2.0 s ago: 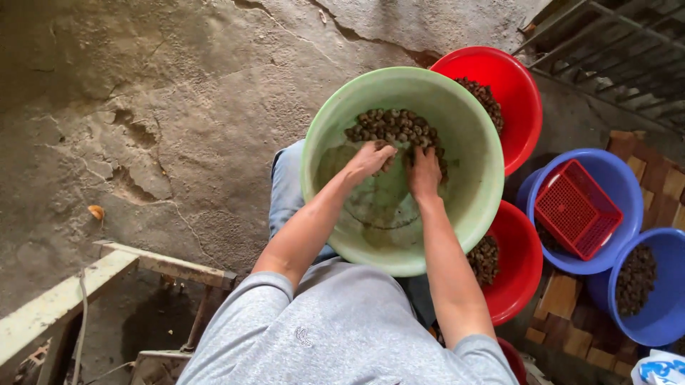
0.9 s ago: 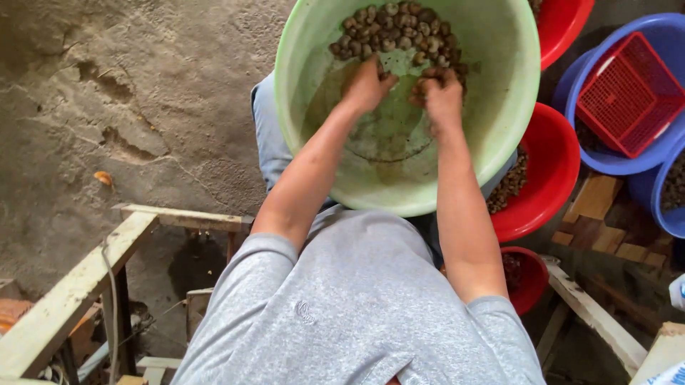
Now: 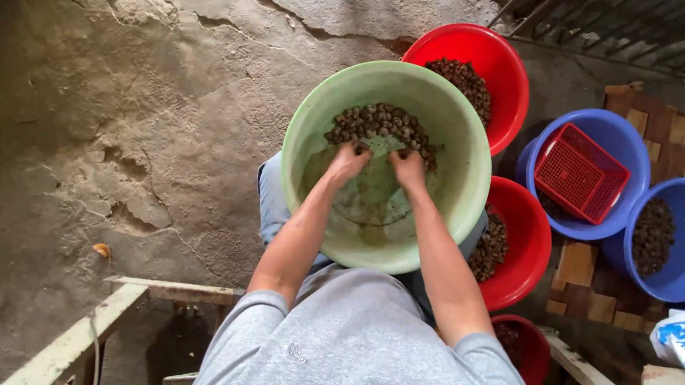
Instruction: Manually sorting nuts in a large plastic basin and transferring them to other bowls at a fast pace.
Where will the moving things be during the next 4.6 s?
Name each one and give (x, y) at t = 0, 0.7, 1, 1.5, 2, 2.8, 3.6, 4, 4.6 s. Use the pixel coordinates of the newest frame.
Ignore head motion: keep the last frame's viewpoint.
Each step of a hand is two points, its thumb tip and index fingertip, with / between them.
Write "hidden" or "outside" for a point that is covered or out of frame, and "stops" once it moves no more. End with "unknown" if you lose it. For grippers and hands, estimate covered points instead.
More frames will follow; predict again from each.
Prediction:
handful of brown nuts: (402, 155) (392, 178) (401, 162) (506, 210) (490, 259) (532, 247) (469, 170) hidden hidden
left hand: (368, 153)/(369, 155) (380, 153)/(373, 144) (405, 153)/(410, 139) (365, 150)/(365, 126) (367, 153)/(363, 143) (365, 149)/(364, 142) (374, 140)/(380, 143) (372, 157)/(379, 154) (390, 170)/(386, 166)
right hand: (394, 153)/(395, 161) (399, 157)/(391, 166) (411, 142)/(396, 154) (527, 184)/(514, 190) (504, 244)/(498, 245) (548, 239)/(544, 236) (459, 172)/(466, 161) (435, 178)/(437, 158) (391, 182)/(395, 174)

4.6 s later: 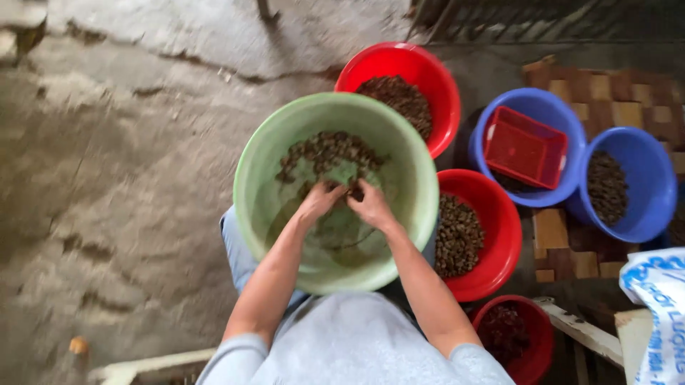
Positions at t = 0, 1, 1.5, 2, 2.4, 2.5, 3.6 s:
handful of brown nuts: (356, 192) (360, 177) (371, 167) (356, 176) (355, 181) (356, 183) (367, 190)
left hand: (346, 190)/(343, 185) (283, 146)/(290, 145) (313, 175)/(304, 163) (319, 178)/(309, 173) (317, 176)/(311, 174) (317, 176)/(312, 175) (319, 180)/(315, 180)
right hand: (349, 200)/(351, 192) (358, 179)/(370, 165) (376, 153)/(370, 156) (358, 169)/(363, 154) (353, 176)/(363, 166) (352, 178)/(364, 167) (363, 170)/(362, 175)

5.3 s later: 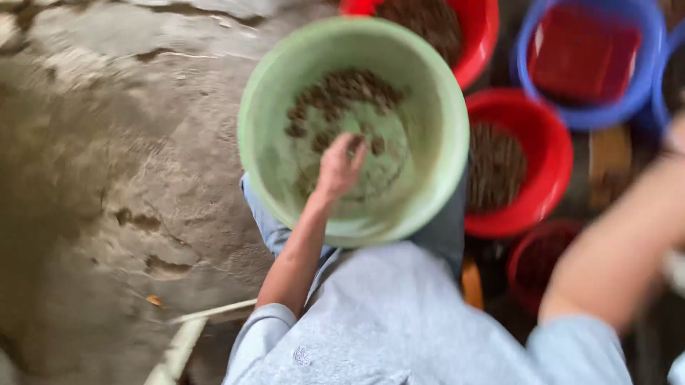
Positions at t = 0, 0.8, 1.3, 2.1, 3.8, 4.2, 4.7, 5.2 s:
handful of brown nuts: (354, 145) (353, 152) (313, 140) (326, 141) hidden hidden hidden hidden
left hand: (364, 147)/(362, 140) (364, 156)/(361, 150) (322, 142)/(316, 144) (332, 145)/(329, 145) (326, 132)/(321, 120) (319, 124)/(316, 121) (312, 103)/(319, 111) (315, 116)/(323, 108)
right hand: (673, 97)/(669, 83) (508, 155)/(530, 146) (371, 149)/(376, 125) (372, 153)/(379, 139) outside (364, 141)/(359, 118) (351, 140)/(358, 124) (339, 138)/(343, 127)

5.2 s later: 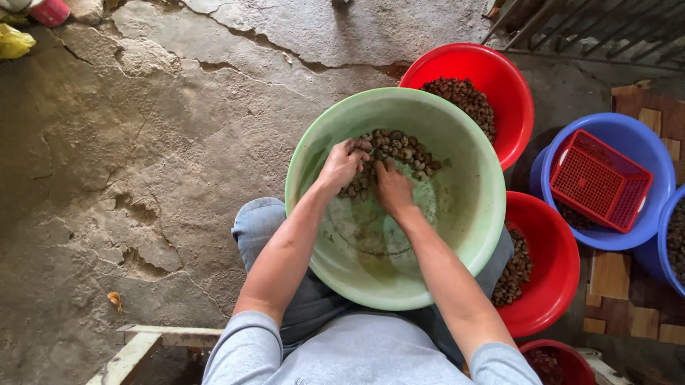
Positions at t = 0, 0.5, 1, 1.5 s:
left hand: (359, 151)/(368, 147) (350, 165)/(348, 158) (354, 161)/(354, 150) (360, 139)/(358, 138)
right hand: (372, 178)/(378, 170) (409, 165)/(404, 164) (414, 164)/(415, 173) (416, 170)/(417, 170)

